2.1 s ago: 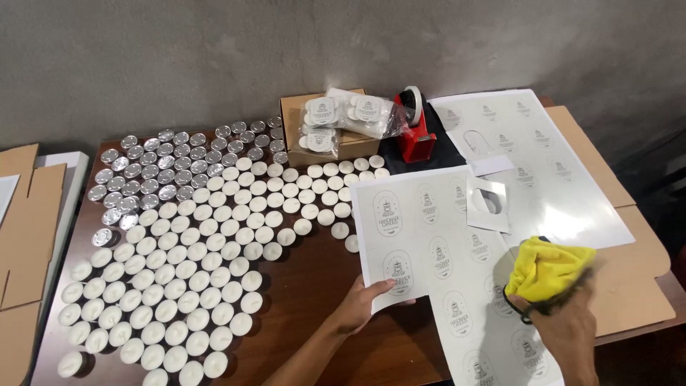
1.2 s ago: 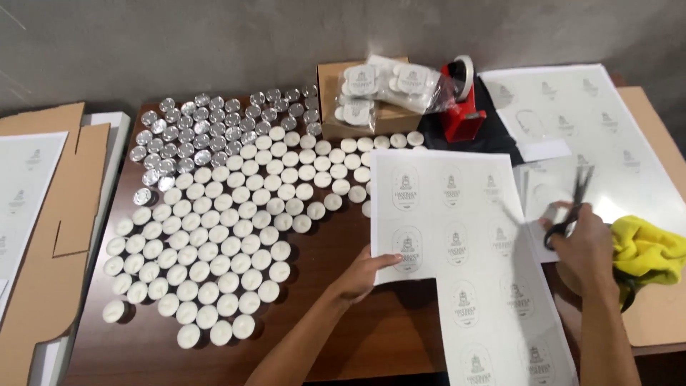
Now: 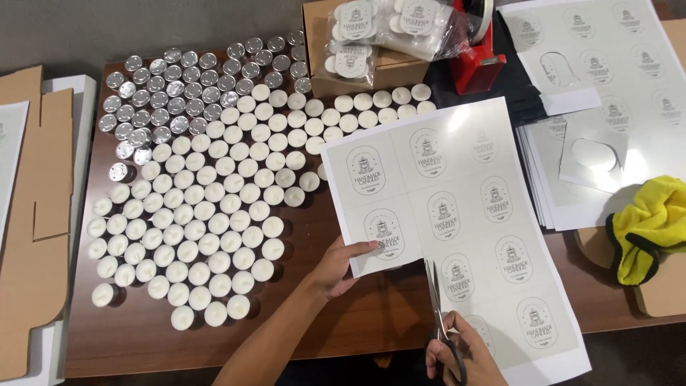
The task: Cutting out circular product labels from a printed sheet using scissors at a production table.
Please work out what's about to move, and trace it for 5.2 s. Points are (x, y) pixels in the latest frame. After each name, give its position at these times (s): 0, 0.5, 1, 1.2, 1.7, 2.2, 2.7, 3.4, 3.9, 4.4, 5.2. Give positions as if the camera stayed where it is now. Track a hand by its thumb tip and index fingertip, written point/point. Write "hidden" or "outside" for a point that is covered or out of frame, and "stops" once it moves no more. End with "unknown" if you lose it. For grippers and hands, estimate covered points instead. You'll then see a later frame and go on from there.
black-handled scissors: (441, 322) (447, 317) (441, 304) (440, 301) (425, 280) (423, 278) (416, 271) (415, 268) (414, 263) (414, 260) (417, 255)
printed label sheet: (456, 231) (458, 238) (459, 242) (457, 238) (438, 217) (439, 219) (433, 213) (431, 214) (430, 214) (432, 216) (433, 220)
left hand: (378, 244)/(382, 225) (382, 242)/(388, 224) (385, 252)/(391, 234) (382, 248)/(385, 230) (363, 231)/(366, 220) (366, 233)/(373, 218) (360, 229)/(367, 209) (360, 229)/(368, 213) (361, 229)/(370, 210) (363, 231)/(372, 213) (365, 234)/(376, 215)
right hand: (427, 338)/(443, 338) (435, 336)/(450, 334) (438, 323)/(447, 321) (438, 324)/(446, 320) (420, 302)/(428, 298) (415, 301)/(429, 298) (409, 293)/(423, 290) (406, 291)/(424, 284) (405, 285)/(421, 279) (403, 282)/(420, 275) (404, 275)/(430, 268)

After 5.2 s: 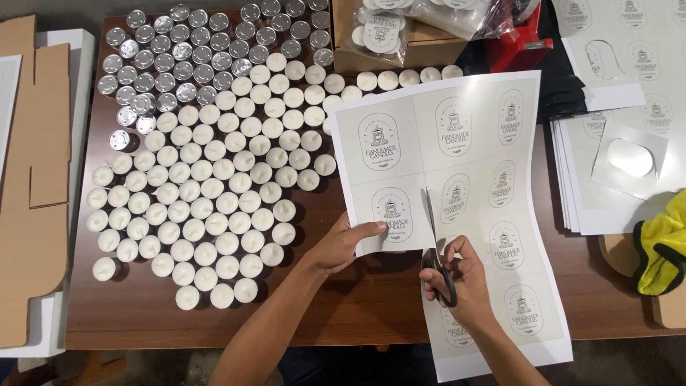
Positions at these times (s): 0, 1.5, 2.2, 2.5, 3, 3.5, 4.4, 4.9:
black-handled scissors: (436, 249) (445, 238) (446, 238) (466, 250) (463, 266) (493, 235) (488, 230) (484, 233)
printed label sheet: (459, 214) (468, 218) (472, 218) (476, 219) (462, 222) (468, 250) stops
left hand: (385, 225)/(396, 204) (397, 237)/(411, 217) (393, 236)/(405, 214) (390, 241)/(403, 224) (380, 230)/(389, 208) (386, 240)/(396, 221) (392, 249)/(413, 228) (386, 244)/(398, 227)
right hand: (421, 268)/(449, 263) (429, 260)/(451, 247) (438, 269)/(448, 253) (473, 280)/(467, 260) (469, 300)/(465, 281) (510, 266)/(510, 244) (494, 260)/(510, 239) (500, 264)/(497, 246)

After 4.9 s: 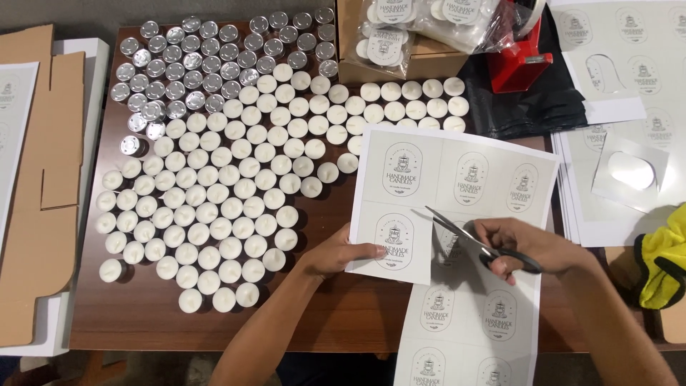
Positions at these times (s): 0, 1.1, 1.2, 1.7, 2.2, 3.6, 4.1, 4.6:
black-handled scissors: (480, 243) (445, 268) (443, 269) (447, 264) (448, 263) (490, 252) (488, 252) (481, 248)
printed label sheet: (466, 259) (481, 254) (481, 255) (481, 255) (482, 256) (473, 274) stops
left hand: (384, 252)/(396, 236) (398, 263)/(413, 248) (396, 262)/(411, 248) (400, 269)/(419, 254) (401, 270)/(419, 256) (388, 274)/(409, 257) (390, 276)/(410, 265) (396, 281)/(416, 275)
right hand: (495, 274)/(494, 256) (437, 281)/(439, 289) (432, 281)/(444, 287) (437, 276)/(449, 281) (436, 276)/(456, 284) (495, 287)/(509, 256) (495, 287)/(503, 257) (488, 282)/(497, 255)

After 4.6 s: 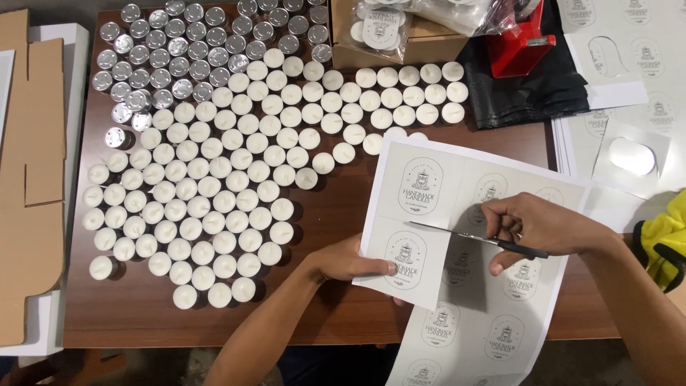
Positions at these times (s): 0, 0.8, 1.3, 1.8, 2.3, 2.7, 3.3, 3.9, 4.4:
black-handled scissors: (482, 239) (471, 237) (460, 233) (446, 219) (436, 215) (433, 214) (433, 212) (552, 175) (468, 178)
left hand: (396, 274)/(416, 268) (400, 275)/(420, 268) (402, 275)/(423, 264) (396, 261)/(415, 237) (404, 264)/(418, 258) (405, 264)/(419, 256) (409, 257)/(423, 251) (397, 266)/(415, 248) (400, 260)/(411, 254)
right hand: (489, 273)/(498, 245) (478, 271)/(491, 240) (468, 266)/(480, 235) (456, 251)/(470, 218) (448, 246)/(449, 219) (444, 245)/(449, 213) (440, 241)/(456, 203) (502, 185)/(523, 174) (440, 206)/(470, 168)

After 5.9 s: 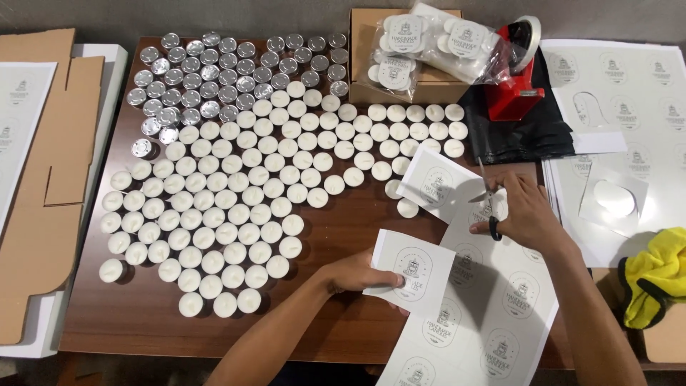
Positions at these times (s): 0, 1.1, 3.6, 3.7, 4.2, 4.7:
black-handled scissors: (490, 204) (413, 302) (413, 302) (413, 302) (428, 295) (459, 304)
printed label sheet: (475, 273) (616, 237) stops
square single-label paper piece: (409, 272) (408, 267) (413, 263) (410, 259) (404, 240) (403, 237)
left hand: (402, 283)/(415, 264) (403, 277)/(412, 268) (407, 273)/(414, 252) (406, 269)/(412, 247) (406, 252)/(414, 237) (405, 247)/(414, 233)
right hand: (469, 232)/(492, 193) (476, 291)/(477, 249) unknown

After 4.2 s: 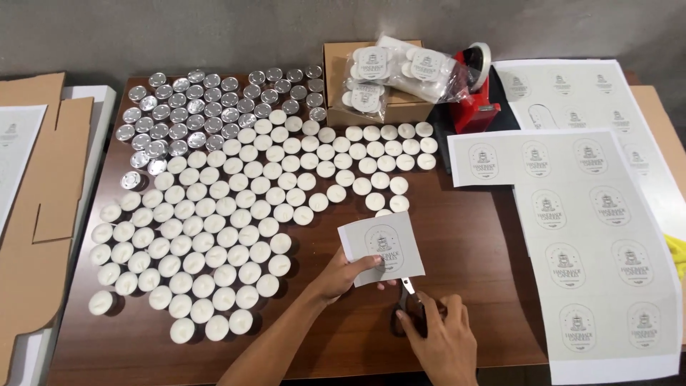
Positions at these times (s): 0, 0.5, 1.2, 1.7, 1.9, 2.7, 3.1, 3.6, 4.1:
black-handled scissors: (411, 300) (442, 308) (408, 298) (399, 296) stops
square single-label paper piece: (382, 248) (380, 245) (364, 234) (373, 244) (372, 246) (374, 245) (379, 249) (382, 254) (381, 255)
left hand: (384, 259)/(392, 245) (382, 253)/(390, 240) (374, 250)/(365, 224) (384, 261)/(377, 237) (383, 261)/(375, 238) (386, 265)/(379, 241) (390, 269)/(384, 248) (392, 273)/(389, 252) (392, 274)/(390, 254)
right hand: (401, 319)/(423, 295) (458, 342)/(469, 314) (392, 318)/(406, 295) (380, 315)/(396, 300) (377, 317)/(392, 301) (377, 316)/(393, 305) (380, 317)/(390, 302) (382, 315)/(388, 293) (379, 315)/(385, 293)

